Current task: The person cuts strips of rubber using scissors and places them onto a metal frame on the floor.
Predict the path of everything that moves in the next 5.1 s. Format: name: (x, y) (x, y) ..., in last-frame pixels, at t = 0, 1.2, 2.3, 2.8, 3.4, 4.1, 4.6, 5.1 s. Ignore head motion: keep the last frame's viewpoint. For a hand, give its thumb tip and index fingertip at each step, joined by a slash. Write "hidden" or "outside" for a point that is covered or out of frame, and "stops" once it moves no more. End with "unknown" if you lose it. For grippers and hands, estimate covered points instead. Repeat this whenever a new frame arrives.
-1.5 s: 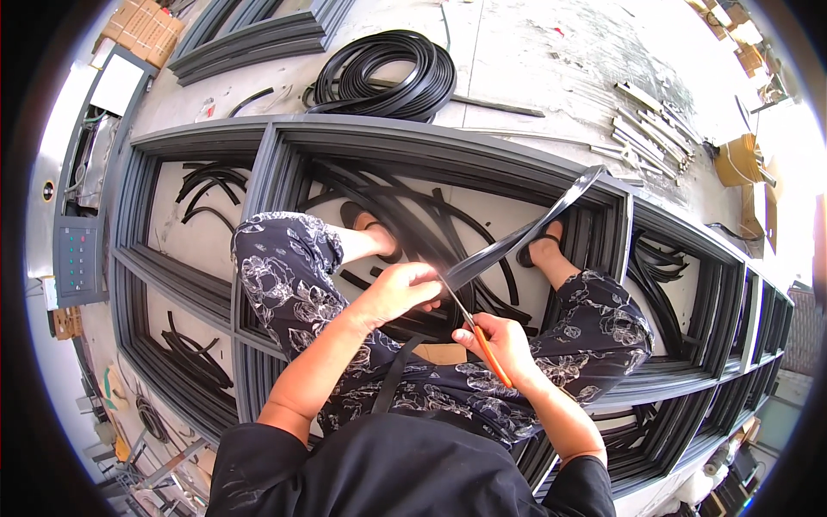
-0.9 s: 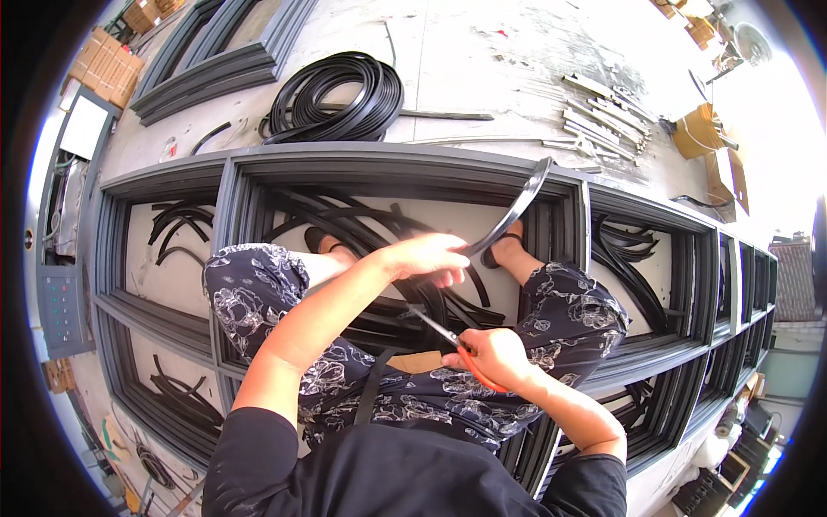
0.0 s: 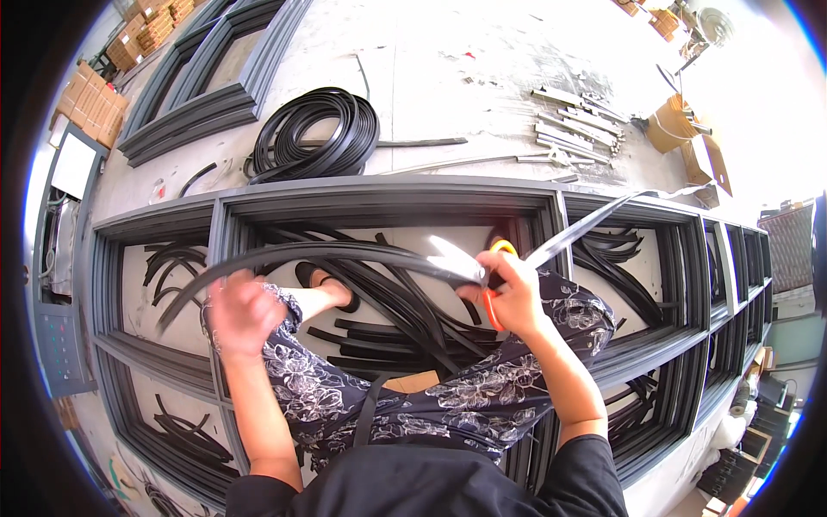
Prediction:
orange-handled scissors: (483, 278) (521, 226) (551, 209) (550, 207) (569, 203) (564, 198) (559, 197) (471, 289)
long black rubber strip: (401, 260) (365, 215) (367, 197) (367, 199) (417, 210) (426, 205) (418, 202) (531, 256)
left hand: (221, 278)/(264, 292) (227, 211)/(234, 209) (256, 206)/(272, 210) (249, 205)/(263, 207) (227, 214)/(236, 218) (222, 211)/(234, 217) (227, 210)/(241, 215) (386, 255)/(389, 247)
right hand: (460, 293)/(473, 265) (525, 240)/(520, 215) (559, 229)/(554, 203) (556, 226)/(553, 202) (567, 215)/(572, 200) (563, 203)/(566, 193) (561, 204)/(561, 196) (462, 311)/(462, 285)

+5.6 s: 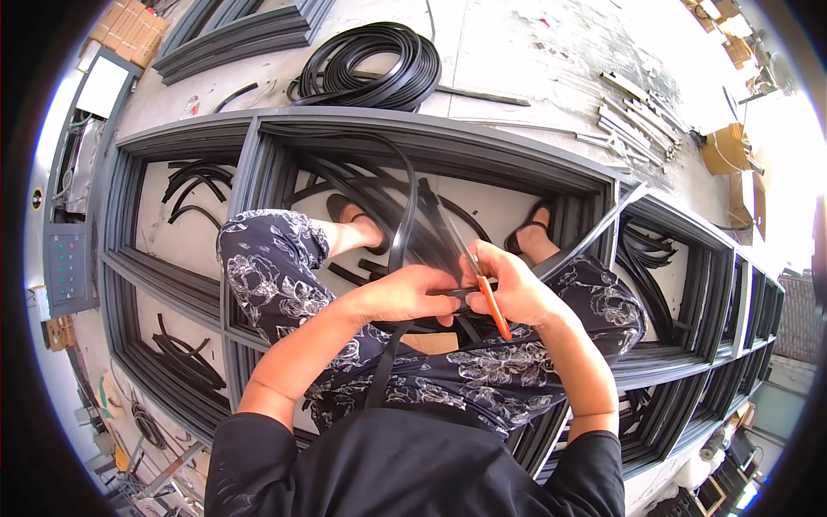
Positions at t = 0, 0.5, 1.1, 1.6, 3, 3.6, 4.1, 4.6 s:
orange-handled scissors: (478, 275) (556, 257) (465, 311) (465, 315) (534, 252) (531, 245) (546, 233) (601, 255)
long black rubber strip: (543, 269) (510, 228) (503, 229) (503, 229) (477, 254) (445, 221) (520, 214) (542, 140)
left hand: (458, 304)/(456, 306) (437, 271)/(437, 280) (437, 267)/(437, 277) (436, 271)/(436, 282) (306, 378)/(341, 378) (200, 215)/(229, 223) (291, 286)/(294, 284) (370, 311)/(371, 311)
right hand: (470, 303)/(470, 276) (520, 268)/(523, 254) (445, 318)/(448, 309) (445, 319)/(457, 325) (513, 265)/(540, 227) (507, 253)/(528, 233) (524, 237)/(540, 229) (579, 225)/(592, 216)

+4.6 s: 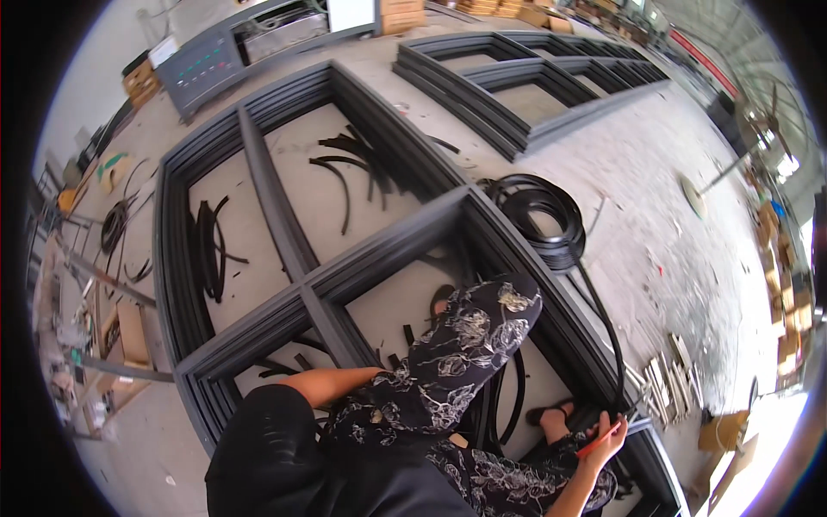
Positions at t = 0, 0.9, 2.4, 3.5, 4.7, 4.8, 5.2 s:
orange-handled scissors: (605, 437) (594, 376) (577, 355) (551, 256) (396, 157) (392, 159) (411, 168)
long black rubber strip: (615, 349) (585, 335) (558, 325) (535, 236) (399, 152) (399, 152) (410, 160)
small brown cardboard piece: (459, 441) (459, 441) hidden hidden (232, 213) (246, 212) (290, 242)
left hand: (396, 381)/(395, 382) (349, 388)/(345, 389) (357, 465)/(357, 474) (283, 360)/(283, 375) (232, 249)/(233, 257) (239, 245)/(242, 251) (242, 238)/(243, 243)
right hand: (604, 411)/(613, 410) (580, 376)/(587, 372) (569, 350)/(579, 346) (537, 250)/(546, 254) (385, 158)/(398, 159) (382, 159)/(395, 161) (399, 167)/(409, 169)

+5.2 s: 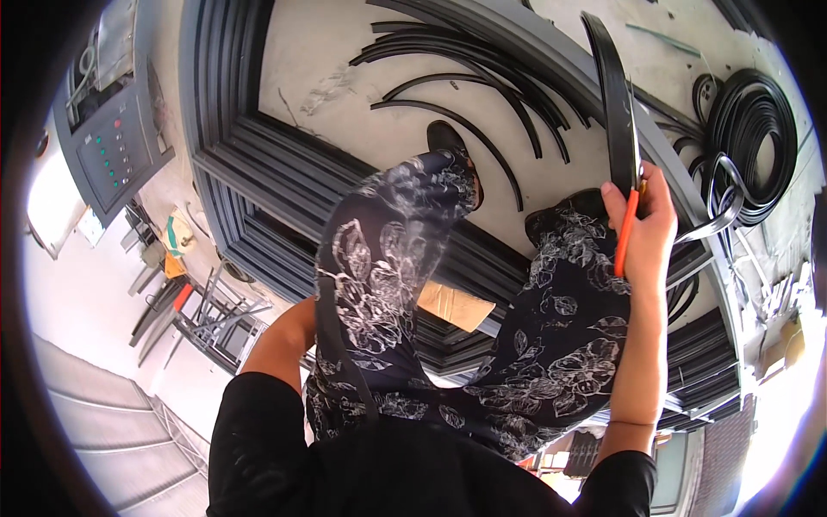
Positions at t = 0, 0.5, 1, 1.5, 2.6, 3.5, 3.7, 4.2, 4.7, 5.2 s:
orange-handled scissors: (634, 198) (637, 287) (665, 258) (645, 264) (566, 209) (634, 273) (690, 249) (717, 263) (725, 257) (726, 253)
long black rubber strip: (619, 123) (638, 187) (671, 227) (658, 197) (509, 102) (331, 91) (451, 56) (544, 22) outside outside
small brown cardboard piece: (455, 305) (425, 297) hidden hidden hidden hidden hidden (445, 312) stops
left hand: (376, 276)/(378, 270) (363, 221)/(364, 215) (362, 54)/(374, 50) (633, 66)/(630, 114) outside unknown
right hand: (606, 191)/(625, 175) (626, 288)/(647, 264) (653, 261)/(677, 239) (627, 278)/(657, 253) (573, 226)/(584, 214) (627, 273)/(658, 285) (680, 257)/(699, 258) (700, 267)/(724, 269) (710, 246)/(732, 246) (712, 241)/(736, 235)

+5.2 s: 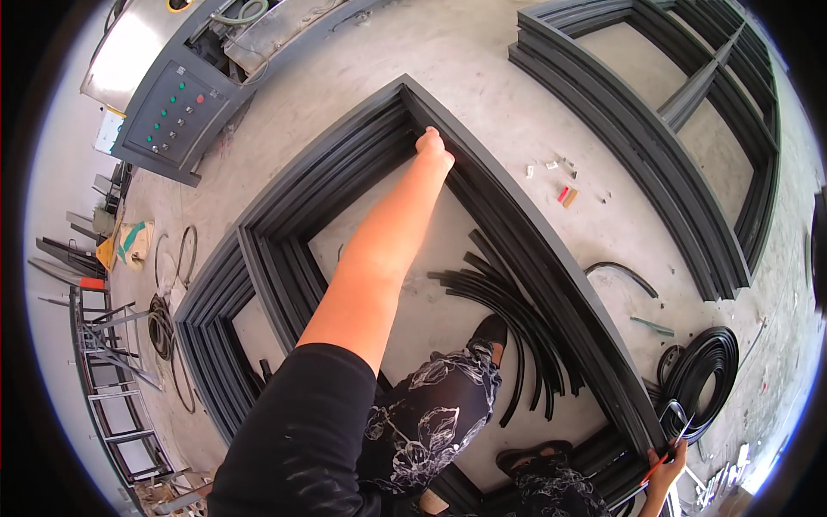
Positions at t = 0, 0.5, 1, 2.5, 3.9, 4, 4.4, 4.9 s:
orange-handled scissors: (664, 459) (657, 463) (662, 459) (643, 460) (660, 477) (659, 478) (659, 479) outside
long black rubber strip: (556, 271) (554, 274) (553, 270) (565, 303) (582, 348) (583, 349) (586, 354) (624, 494)
left hand: (428, 124)/(435, 129) (433, 123)/(437, 131) (430, 126)/(428, 132) (419, 106)/(421, 108) (401, 88)/(398, 94) (402, 90)/(399, 97) (421, 114)/(406, 123) (562, 409)/(588, 381)
right hand: (652, 455)/(673, 444) (647, 459)/(671, 447) (651, 457)/(672, 448) (625, 470)/(648, 460) (647, 481)/(659, 479) (647, 482)/(659, 479) (655, 486)/(660, 482) outside/(635, 515)

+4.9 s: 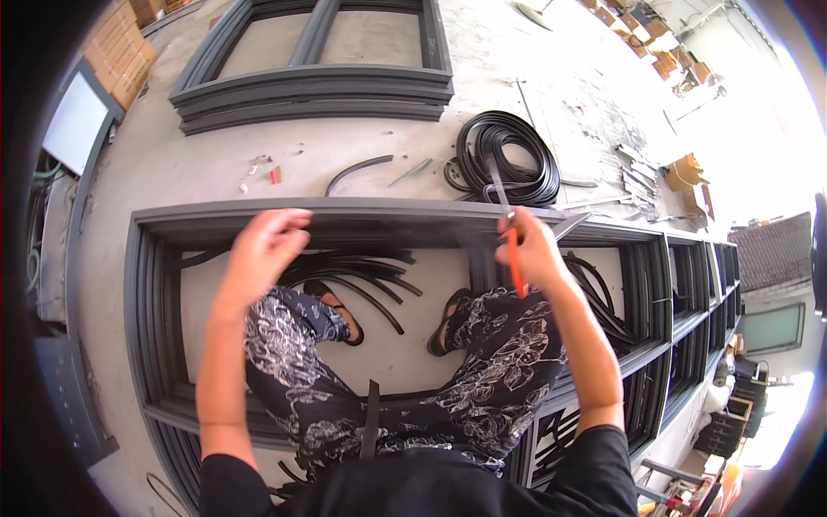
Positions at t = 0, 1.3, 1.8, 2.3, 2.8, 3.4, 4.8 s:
orange-handled scissors: (510, 233) (441, 380) (418, 362) (421, 358) (466, 362) (499, 344) (451, 319)
long black rubber strip: (465, 235) (425, 282) (432, 290) (436, 282) (466, 277) (451, 266) (487, 315)
cut length of black rubber strip: hidden (306, 234) (301, 241) (303, 236) (322, 246) (312, 251) (295, 306)
left hand: (298, 234)/(301, 213) (384, 325)/(384, 329) (386, 338)/(387, 342) (389, 330)/(390, 333) (434, 347)/(471, 276) (431, 320)/(432, 305) (442, 304)/(435, 276)
right hand: (499, 253)/(504, 233) (430, 390)/(427, 385) (401, 376)/(400, 362) (404, 367)/(411, 368) (446, 374)/(451, 373) (471, 351)/(482, 337) (414, 332)/(438, 300)

